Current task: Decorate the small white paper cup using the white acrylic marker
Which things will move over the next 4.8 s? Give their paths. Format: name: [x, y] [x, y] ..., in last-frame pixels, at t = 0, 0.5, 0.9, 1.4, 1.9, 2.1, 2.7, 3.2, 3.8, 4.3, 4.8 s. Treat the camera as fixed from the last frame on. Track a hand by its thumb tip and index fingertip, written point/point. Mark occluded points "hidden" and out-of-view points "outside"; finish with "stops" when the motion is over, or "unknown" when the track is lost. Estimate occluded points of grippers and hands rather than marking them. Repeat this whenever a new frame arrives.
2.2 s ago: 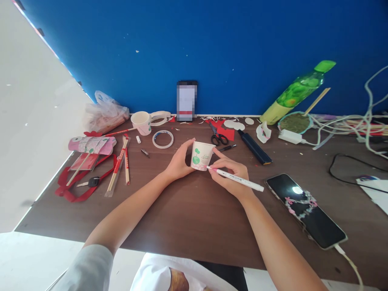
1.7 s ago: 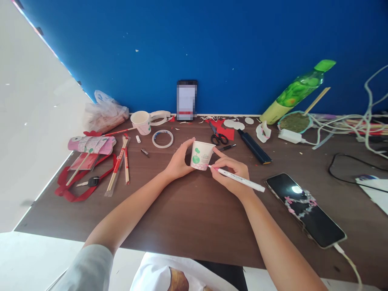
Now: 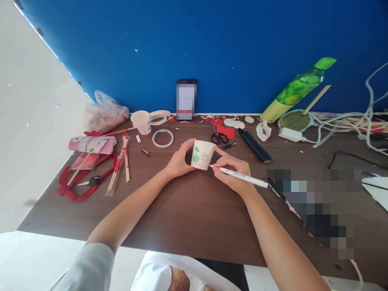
white acrylic marker: [240, 175] [254, 169] [242, 167] [239, 173] [237, 182] [235, 182] [235, 180] [237, 180] [237, 181] [238, 180] [240, 179]
right hand: [213, 166]/[215, 172] [226, 157]/[226, 158] [217, 157]/[224, 145] [223, 156]/[221, 148] [211, 172]/[213, 173] [210, 172]/[212, 174] [211, 170]/[212, 172] [213, 170]/[214, 173] [213, 172]/[215, 176] [213, 172]/[215, 176] [214, 169]/[217, 173]

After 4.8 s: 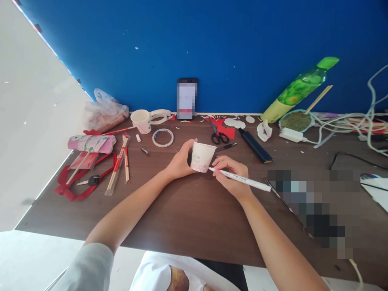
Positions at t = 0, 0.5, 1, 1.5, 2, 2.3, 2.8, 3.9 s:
white acrylic marker: [241, 179] [241, 177] [240, 177] [240, 177] [252, 168] [234, 167] [235, 171] [236, 181]
right hand: [214, 169]/[217, 173] [215, 168]/[217, 172] [216, 169]/[218, 173] [216, 169]/[217, 173] [232, 154]/[226, 155] [210, 164]/[223, 142] [219, 158]/[217, 146] [210, 168]/[212, 169]

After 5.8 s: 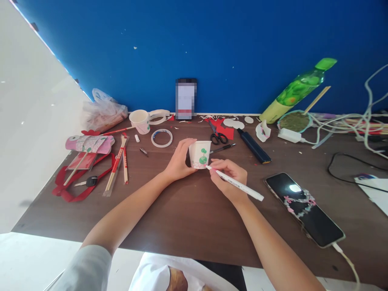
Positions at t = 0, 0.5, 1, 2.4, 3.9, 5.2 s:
white acrylic marker: [235, 183] [231, 181] [239, 178] [243, 173] stops
right hand: [210, 169]/[212, 170] [207, 169]/[208, 170] [213, 166]/[215, 168] [220, 161]/[223, 165] [212, 165]/[216, 169] [215, 165]/[219, 169]

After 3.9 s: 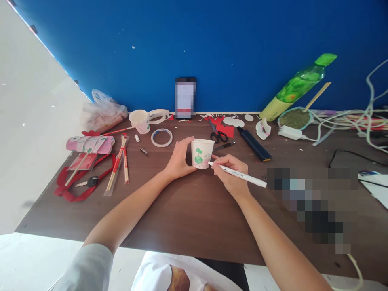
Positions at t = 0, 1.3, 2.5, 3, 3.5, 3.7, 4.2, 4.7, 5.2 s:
white acrylic marker: [238, 174] [241, 172] [236, 175] [238, 173] [240, 174] [239, 174] [238, 173] [239, 173] [246, 169]
right hand: [212, 163]/[216, 167] [215, 164]/[219, 167] [210, 164]/[214, 169] [212, 165]/[216, 170] [213, 164]/[217, 165] [210, 165]/[215, 167] [210, 164]/[216, 167] [211, 164]/[217, 167] [219, 162]/[227, 166]

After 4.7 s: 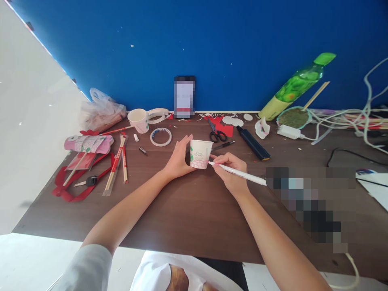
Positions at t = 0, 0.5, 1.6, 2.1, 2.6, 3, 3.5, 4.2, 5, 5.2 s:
white acrylic marker: [238, 172] [245, 168] [234, 173] [236, 172] [242, 168] [243, 172] [235, 177] stops
right hand: [210, 163]/[216, 166] [219, 161]/[226, 165] [207, 164]/[211, 166] [209, 164]/[214, 167] [217, 162]/[220, 164] [216, 164]/[221, 167] [209, 167]/[212, 169] stops

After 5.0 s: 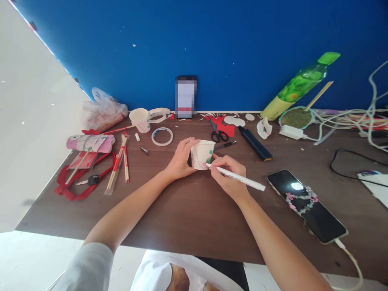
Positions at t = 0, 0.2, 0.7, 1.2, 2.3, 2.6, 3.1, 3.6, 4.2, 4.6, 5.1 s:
white acrylic marker: [236, 176] [237, 175] [239, 174] [243, 169] [235, 176] [234, 176] [238, 174] [239, 173] [243, 173] [240, 176] [238, 176]
right hand: [210, 167]/[213, 169] [211, 165]/[214, 168] [211, 164]/[216, 168] [218, 161]/[223, 165] [209, 166]/[211, 169] [210, 166]/[211, 169] [212, 164]/[215, 168] [212, 164]/[215, 168] [216, 161]/[219, 170] [213, 163]/[216, 163] [211, 165]/[214, 167]

